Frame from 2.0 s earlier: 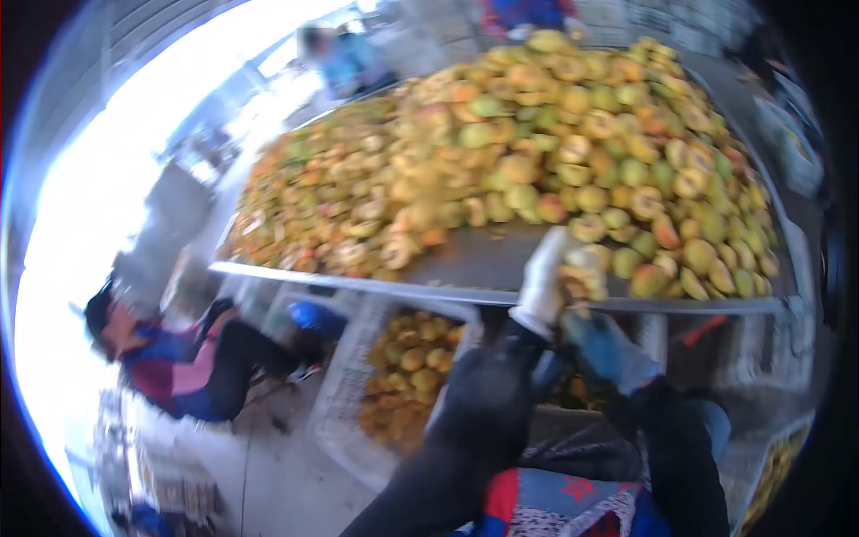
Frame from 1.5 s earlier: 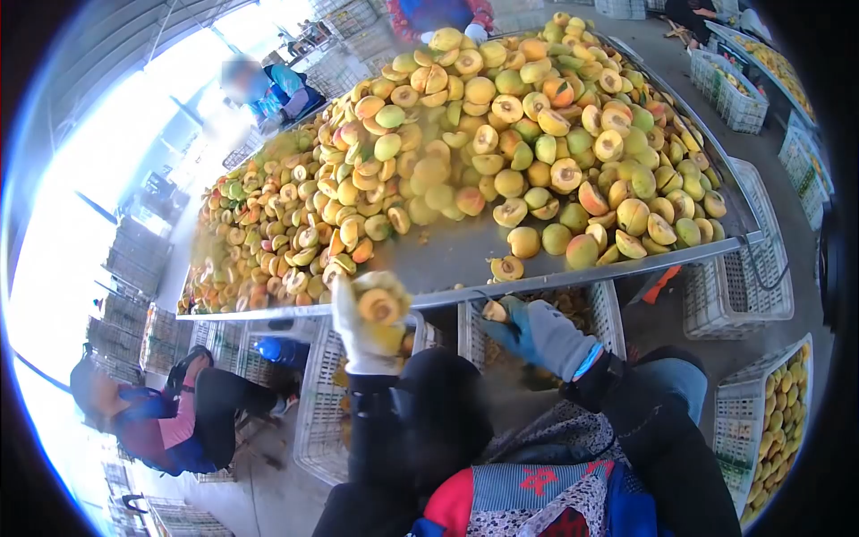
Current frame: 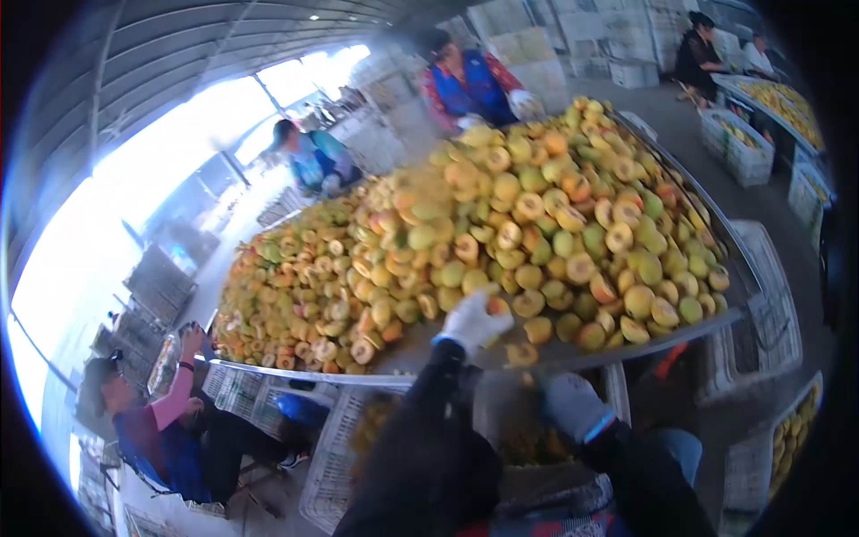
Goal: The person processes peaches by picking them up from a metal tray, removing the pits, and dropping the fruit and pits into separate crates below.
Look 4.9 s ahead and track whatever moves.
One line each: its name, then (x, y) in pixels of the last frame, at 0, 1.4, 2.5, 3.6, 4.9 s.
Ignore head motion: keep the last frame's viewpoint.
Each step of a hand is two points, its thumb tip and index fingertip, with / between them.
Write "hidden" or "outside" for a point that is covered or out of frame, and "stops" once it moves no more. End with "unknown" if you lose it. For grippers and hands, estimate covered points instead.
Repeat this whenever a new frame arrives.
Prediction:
red-blushed peach half: (497, 307) (521, 345) (384, 355) hidden hidden
golden peach half: hidden (487, 312) (487, 312) (513, 331) (397, 383)
left hand: (506, 314)/(497, 299) (504, 322)/(526, 332) (405, 347)/(400, 342) (500, 323)/(511, 308) (388, 363)/(395, 365)
right hand: (526, 393)/(536, 384) (510, 375)/(509, 392) (530, 417)/(543, 409) (525, 378)/(528, 359) (540, 410)/(546, 405)

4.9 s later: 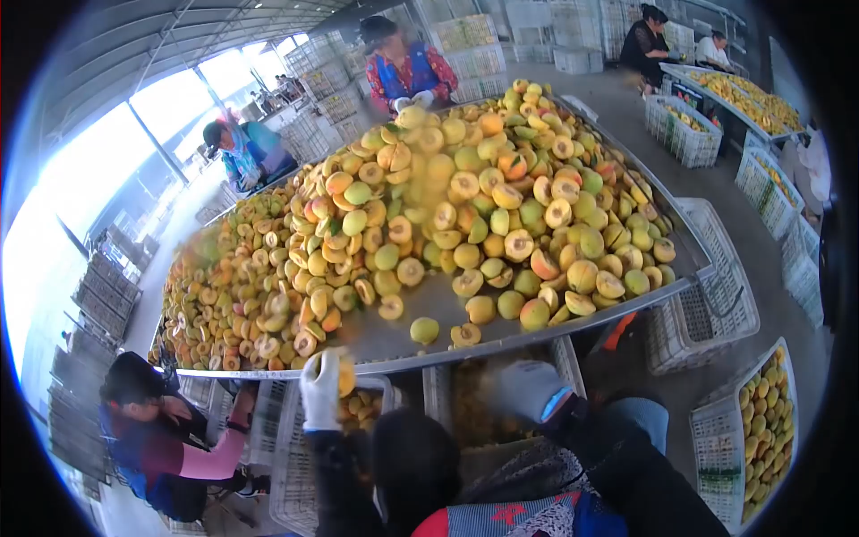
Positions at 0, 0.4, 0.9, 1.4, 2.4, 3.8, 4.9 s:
metal pitting knife: hidden hidden hidden (469, 316) hidden (465, 338) (473, 328)
pale yellow peach half: hidden (462, 279) (452, 295) (450, 314) (451, 326) (448, 321) (466, 314)
left hand: (330, 353)/(338, 354) (456, 274)/(443, 268) (445, 289)/(444, 280) (458, 319)/(443, 292) (435, 310)/(450, 306) (425, 303)/(451, 292) (438, 304)/(464, 288)
right hand: (490, 389)/(496, 384) (476, 392)/(488, 380) (473, 375)/(486, 367) (471, 334)/(488, 326) (453, 354)/(462, 357) (474, 357)/(469, 342) (466, 353)/(466, 339)

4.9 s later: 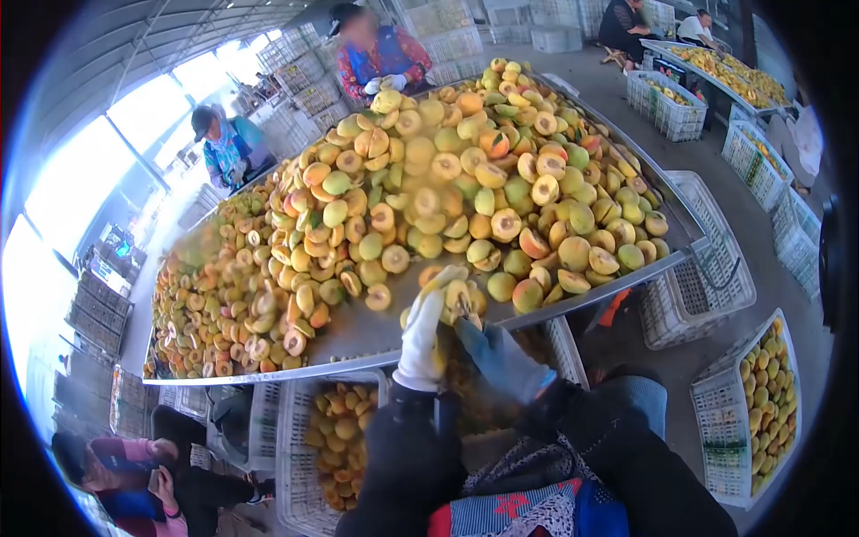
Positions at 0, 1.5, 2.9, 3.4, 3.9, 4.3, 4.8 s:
metal pitting knife: (464, 314) hidden hidden (465, 347) (459, 366) (475, 356) (457, 329)
pale yellow peach half: (456, 301) (450, 309) (463, 326) (465, 330) (405, 328) hidden hidden
green-yellow peach half: (408, 318) (408, 318) (408, 318) (408, 318) (408, 318) (408, 318) (406, 300)
left hand: (425, 292)/(452, 273) (441, 295)/(457, 297) (449, 296)/(476, 315) (452, 294)/(477, 318) (370, 299)/(398, 307) (346, 337)/(335, 330) (393, 288)/(409, 282)
right hand: (458, 341)/(458, 326) (466, 370)/(460, 348) (455, 351)/(468, 386) (460, 371)/(467, 380) (464, 382)/(476, 378) (478, 372)/(497, 365) (468, 356)/(479, 352)

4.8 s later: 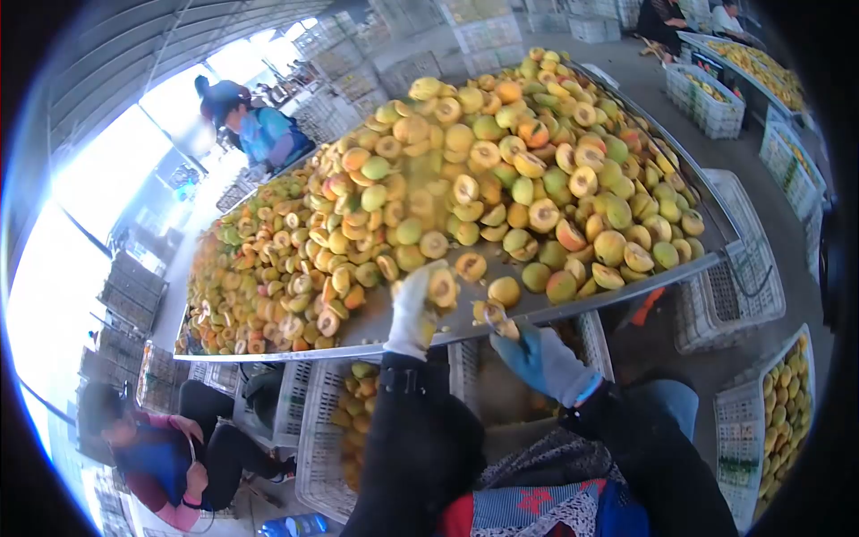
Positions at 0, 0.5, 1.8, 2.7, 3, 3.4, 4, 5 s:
metal pitting knife: (489, 317) (492, 316) (494, 332) (503, 317) (506, 313) (498, 319) (507, 329) hidden
green-yellow peach half: (440, 286) (478, 303) (485, 317) (488, 309) (495, 299) (484, 307) (497, 314) (451, 316)
left hand: (428, 272)/(444, 268) (457, 279)/(482, 276) (463, 292)/(489, 290) (468, 291)/(489, 291) (468, 287)/(494, 270) (446, 280)/(493, 284) (470, 279)/(510, 294) (422, 282)/(453, 298)
right hand: (498, 344)/(508, 342) (486, 334)/(503, 325) (485, 361)/(494, 335) (486, 346)/(483, 367) (495, 336)/(491, 334) (492, 339)/(502, 330) (507, 358)/(506, 344) (493, 368)/(500, 369)

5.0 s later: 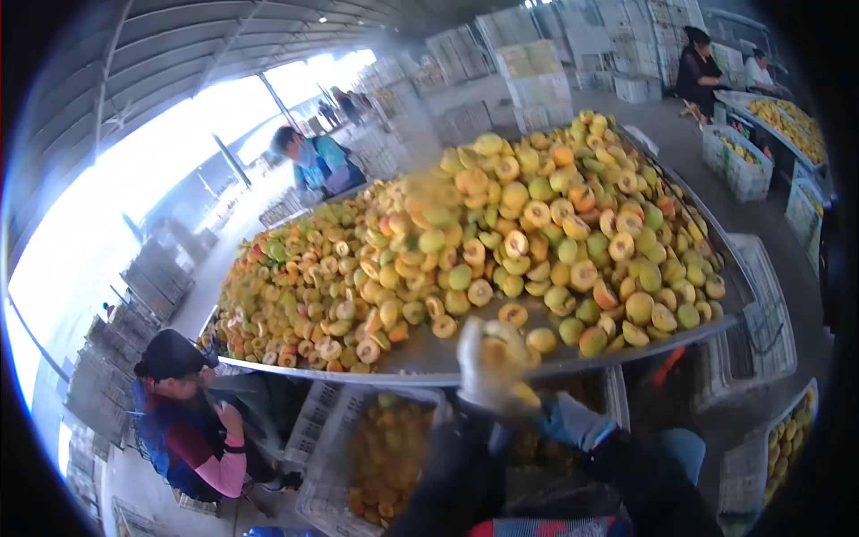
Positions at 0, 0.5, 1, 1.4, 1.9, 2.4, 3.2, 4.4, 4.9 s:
orange-fleshed peach half: (513, 315) (513, 315) (517, 318) (521, 339) (524, 351) (532, 351) (540, 359) (495, 360) hidden
left hand: (479, 322)/(505, 339) (468, 322)/(457, 311) (527, 314)/(523, 307) (495, 313)/(525, 310) (505, 321)/(527, 327) (528, 328)/(541, 344) (536, 330)/(545, 347) (481, 318)/(501, 328) (447, 348)/(441, 336)
right hand: (527, 406)/(532, 408) (530, 411)/(541, 400) (540, 384)/(551, 372) (539, 375)/(542, 363) (523, 383)/(532, 375) (524, 377)/(522, 405) (527, 382)/(533, 412) (530, 401)/(541, 416) (534, 412)/(549, 409)

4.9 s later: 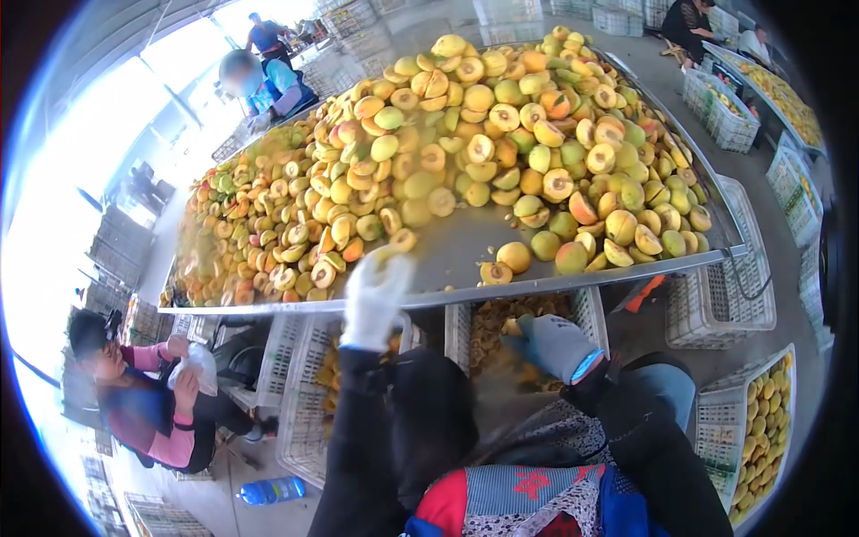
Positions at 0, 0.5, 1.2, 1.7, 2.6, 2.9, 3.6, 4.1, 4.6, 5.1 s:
metal pitting knife: hidden hidden (501, 275) (505, 288) (502, 326) (511, 319) (485, 271) (498, 265) (492, 275) (496, 285)
yellow peach half: (513, 256) (491, 225) (495, 256) (503, 262) (456, 268) (316, 300) hidden hidden hidden hidden
pale yellow peach half: (403, 240) (403, 240) (403, 240) (403, 240) (403, 240) (403, 240) (442, 239) (484, 253) (482, 259) (489, 261)
left hand: (404, 264)/(396, 251) (503, 235)/(502, 221) (466, 228)/(502, 229) (484, 234)/(510, 237) (430, 239)/(458, 241) (338, 298)/(328, 298) (442, 230)/(439, 220) (460, 225)/(483, 220) (455, 231)/(490, 225) (456, 232)/(495, 245)
right hand: (509, 338)/(525, 334) (523, 328)/(533, 316) (500, 294)/(517, 281) (506, 307)/(500, 299) (505, 341)/(509, 338) (513, 329)/(529, 325) (490, 294)/(499, 291) (498, 284)/(504, 282) (488, 294)/(487, 288) (487, 296)/(487, 303)

